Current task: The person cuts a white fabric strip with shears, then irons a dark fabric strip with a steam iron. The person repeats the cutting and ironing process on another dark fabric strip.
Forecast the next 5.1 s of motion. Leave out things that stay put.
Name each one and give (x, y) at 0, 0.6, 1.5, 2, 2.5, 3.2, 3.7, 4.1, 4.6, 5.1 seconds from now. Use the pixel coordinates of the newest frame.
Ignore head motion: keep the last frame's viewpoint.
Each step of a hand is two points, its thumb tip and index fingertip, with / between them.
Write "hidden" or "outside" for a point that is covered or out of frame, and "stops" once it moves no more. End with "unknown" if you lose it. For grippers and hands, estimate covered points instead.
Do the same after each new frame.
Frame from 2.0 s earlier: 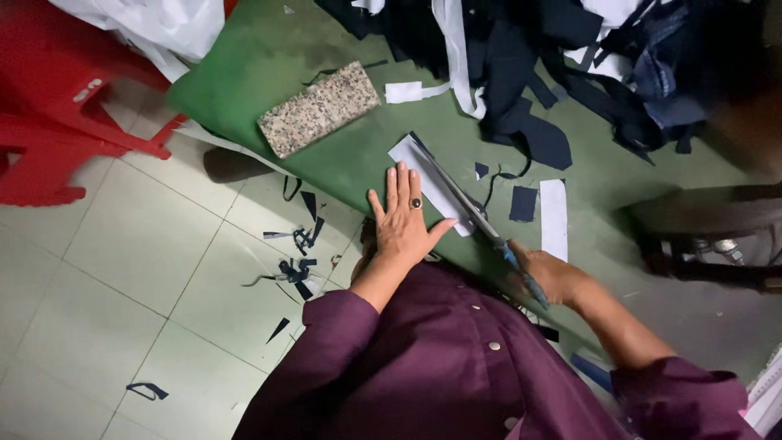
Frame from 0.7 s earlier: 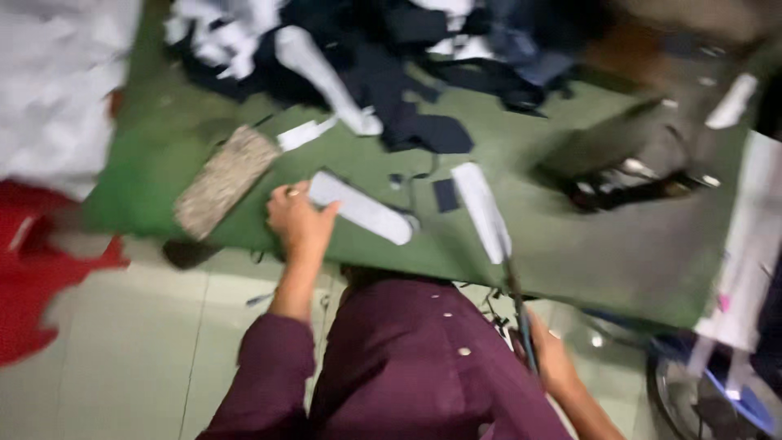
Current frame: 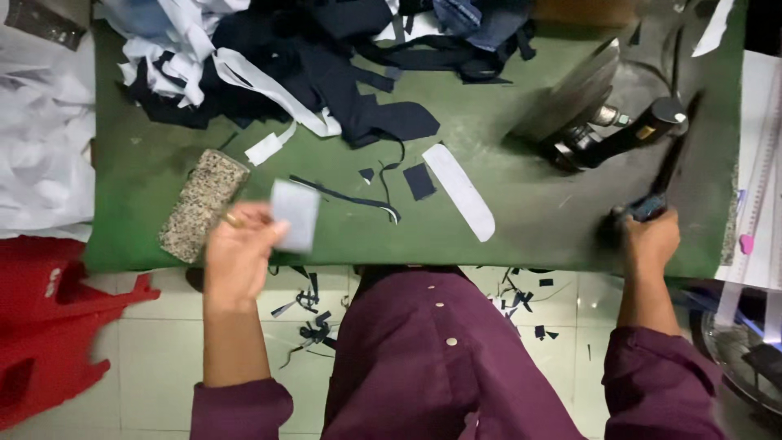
large shears with blue handles: (660, 189) (664, 174) stops
white fabric strip with dark backing: (295, 216) (373, 232) (423, 195) (452, 228) (738, 257) outside hidden hidden hidden hidden
white fabric strip with rounded end: (459, 192) (459, 192) (418, 195) (451, 230) (730, 259) outside hidden hidden hidden hidden
dark navy fabric strip: (396, 121) (396, 121) (396, 121) (396, 121) (396, 121) (396, 121) (396, 121) (377, 112) (468, 238) (447, 206)
thin dark fabric trimming: (348, 198) (348, 198) (348, 198) (348, 198) (348, 198) (348, 198) (341, 188) (128, 128) (139, 127) (139, 127)
curly dark fabric trimming: (386, 171) (386, 171) (386, 171) (386, 171) (386, 171) (392, 170) (395, 170) (256, 181) stops
small dark rectangular scrap: (419, 181) (419, 181) (419, 181) (419, 181) (419, 181) (419, 181) (395, 202) hidden hidden hidden
left hand: (284, 230)/(273, 215) (365, 228)/(361, 217) (408, 193)/(409, 185) (439, 234)/(436, 223) (477, 277)/(478, 275) (400, 212)/(393, 210) (388, 210)/(397, 202) (221, 148)/(197, 111) (436, 232)/(462, 187) (399, 208)/(390, 202)
right hand: (623, 212)/(655, 215) (473, 184)/(485, 169) (434, 190)/(441, 191) (447, 237)/(464, 186) outside outside (444, 221)/(443, 216) (384, 121)/(385, 108) (451, 221)/(468, 240) (527, 200)/(534, 198)

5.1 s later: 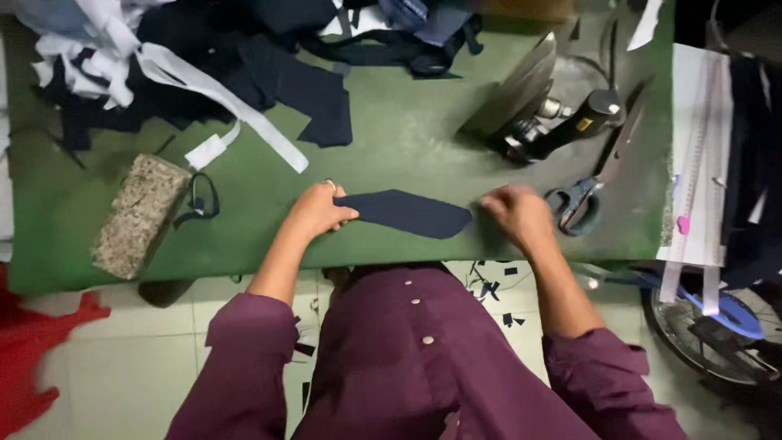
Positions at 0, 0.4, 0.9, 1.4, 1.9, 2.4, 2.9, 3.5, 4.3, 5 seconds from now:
dark navy fabric strip: (403, 213) (399, 213) (389, 225) (377, 228) (371, 231) (365, 223) (360, 224) (367, 228) stops
steam iron with black handle: (538, 110) (538, 110) (538, 110) (538, 110) (538, 110) (538, 110) (538, 110) (536, 109) (484, 231) (408, 233)
left hand: (353, 217)/(345, 212) (338, 193)/(329, 181) (329, 217)/(318, 187) (324, 216)/(329, 210) (320, 240)/(319, 236) (315, 227)/(306, 228) (392, 228)/(392, 231) (401, 237)/(416, 214) (401, 241)/(412, 219) (355, 267)/(325, 224)
right hand: (482, 202)/(488, 200) (578, 184)/(610, 173) (518, 172)/(561, 158) (436, 215)/(441, 205) (436, 230)/(441, 228) (431, 204)/(442, 204) (430, 204)/(441, 204) (541, 125)/(553, 118) (469, 235)/(500, 223) (392, 249)/(421, 227)

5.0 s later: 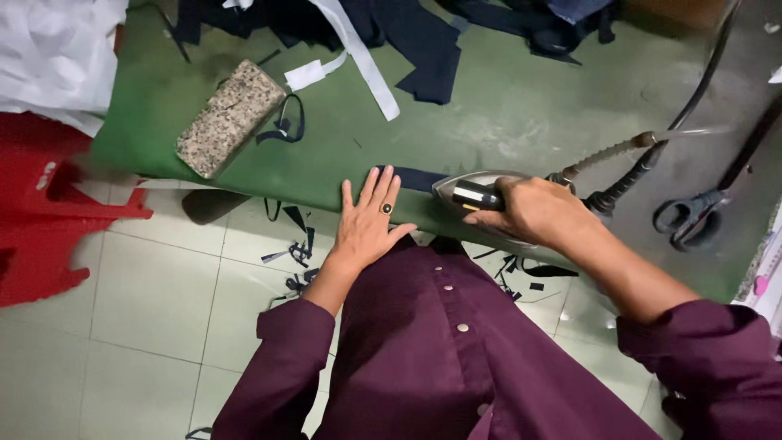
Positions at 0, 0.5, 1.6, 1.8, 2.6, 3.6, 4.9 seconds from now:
large shears with blue handles: (718, 191) (718, 191) (718, 191) (718, 191) (718, 191) (718, 191) (510, 328)
steam iron with black handle: (495, 205) (451, 191) (399, 172) (422, 172) (504, 195) (649, 99) (639, 105)
speckled granite block: (231, 119) (231, 119) (216, 95) (201, 114) (368, 174) (496, 190) (446, 101)
left hand: (416, 229)/(399, 178) (356, 187)/(340, 148) (243, 103)/(157, 42) (214, 98)/(182, 76) (379, 202)/(399, 170) (500, 220)/(540, 186) (468, 236)/(475, 183)
right hand: (470, 218)/(502, 205) (416, 208)/(452, 192) (351, 181)/(388, 168) (374, 180)/(415, 168) (475, 195)/(511, 189) (645, 124)/(667, 116) (504, 373)/(492, 373)

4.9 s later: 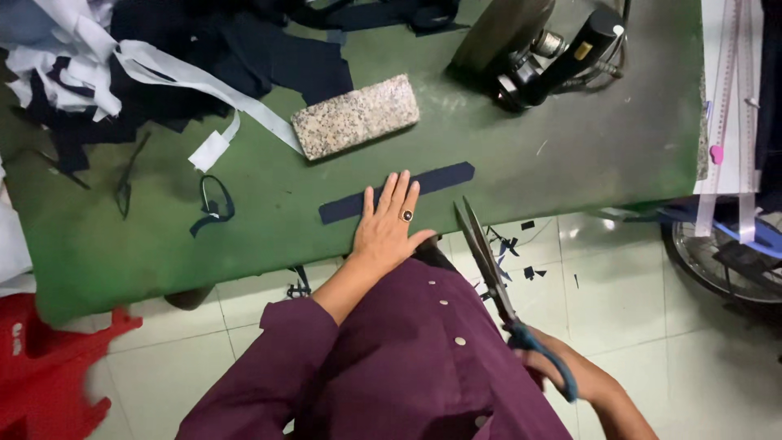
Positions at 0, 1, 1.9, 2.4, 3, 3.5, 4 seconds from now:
large shears with blue handles: (505, 306) (556, 260) (436, 276) (446, 296) (554, 248) (556, 230) (557, 234)
dark navy fabric strip: (397, 192) (415, 195) (433, 185) (433, 185) (444, 178) (391, 200) (400, 193)
small dark square scrap: hidden hidden hidden (352, 193) (233, 188) stops
left hand: (433, 233)/(417, 183) (472, 222)/(443, 172) (407, 244)/(382, 199) (377, 238)/(347, 193) (466, 233)/(452, 184) (437, 211)/(398, 190) (439, 236)/(438, 233)
right hand: (515, 350)/(506, 353) (551, 297)/(546, 299) (447, 329)/(446, 312) (460, 338)/(470, 338) (577, 296)/(553, 287) (617, 267)/(620, 265) (626, 269)/(652, 269)

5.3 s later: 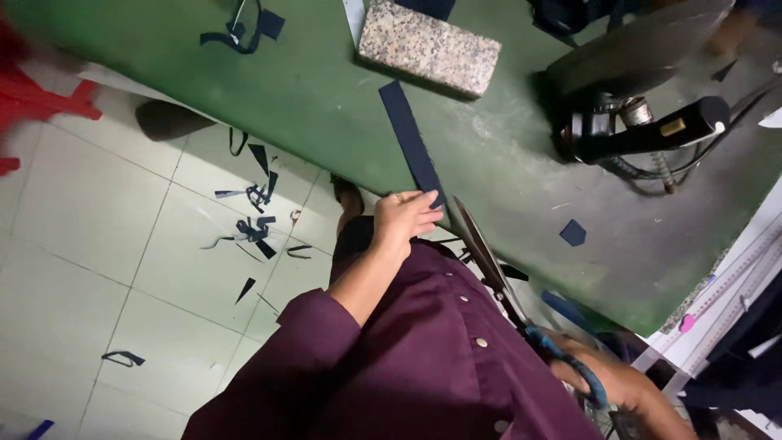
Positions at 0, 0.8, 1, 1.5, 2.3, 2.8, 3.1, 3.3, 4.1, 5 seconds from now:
large shears with blue handles: (511, 303) (476, 265) (476, 266) (479, 269) (469, 242) (456, 216) (451, 206) (450, 198) (579, 320) (659, 231)
dark navy fabric strip: (412, 144) (411, 147) (410, 147) (411, 149) (413, 154) (411, 154) (412, 155) (414, 153) (379, 128) (602, 313)
left hand: (434, 192)/(430, 195) (429, 196)/(428, 199) (429, 197)/(426, 199) (428, 197)/(431, 201) (432, 199)/(426, 203) (431, 201)/(427, 204) (433, 204)/(429, 206) (434, 204)/(428, 205) (347, 163)/(347, 160) (596, 304)/(596, 305)
right hand: (546, 359)/(519, 337) (485, 313)/(488, 308) (489, 315)/(493, 312) (494, 318)/(495, 316) (483, 296)/(480, 279) (468, 270)/(464, 253) (463, 258)/(462, 238) (459, 249)/(461, 230) (550, 345)/(550, 354) (655, 282)/(656, 258)

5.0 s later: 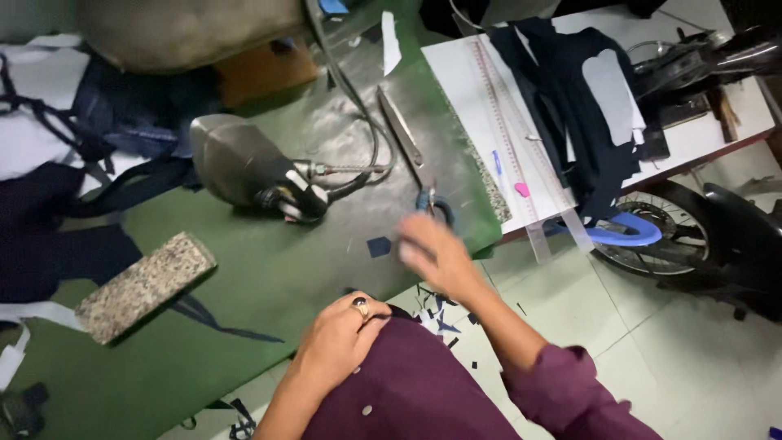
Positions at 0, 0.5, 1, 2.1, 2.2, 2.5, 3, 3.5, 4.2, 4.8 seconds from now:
dark navy fabric strip: (396, 313) (534, 190) (603, 95) hidden hidden hidden hidden hidden hidden hidden
second dark navy fabric strip: (86, 254) (86, 254) (86, 254) (66, 250) (59, 247) outside (92, 364) (248, 317) (173, 360) (209, 331)
speckled granite block: (145, 287) (145, 287) (145, 287) (145, 287) (145, 287) (133, 279) (108, 214) stops
small dark square scrap: (34, 395) (34, 395) (34, 395) (34, 395) (34, 395) (34, 395) (34, 395) (20, 371) hidden hidden
left hand: (384, 316)/(389, 312) (343, 293)/(320, 262) unknown
right hand: (409, 250)/(401, 230) (539, 183)/(539, 208) (616, 144)/(618, 136) (162, 328)/(134, 308) (153, 325)/(119, 297) (142, 335)/(120, 281) (156, 382)/(95, 330) (286, 314)/(294, 313) (203, 365)/(197, 355) (267, 296)/(266, 285)

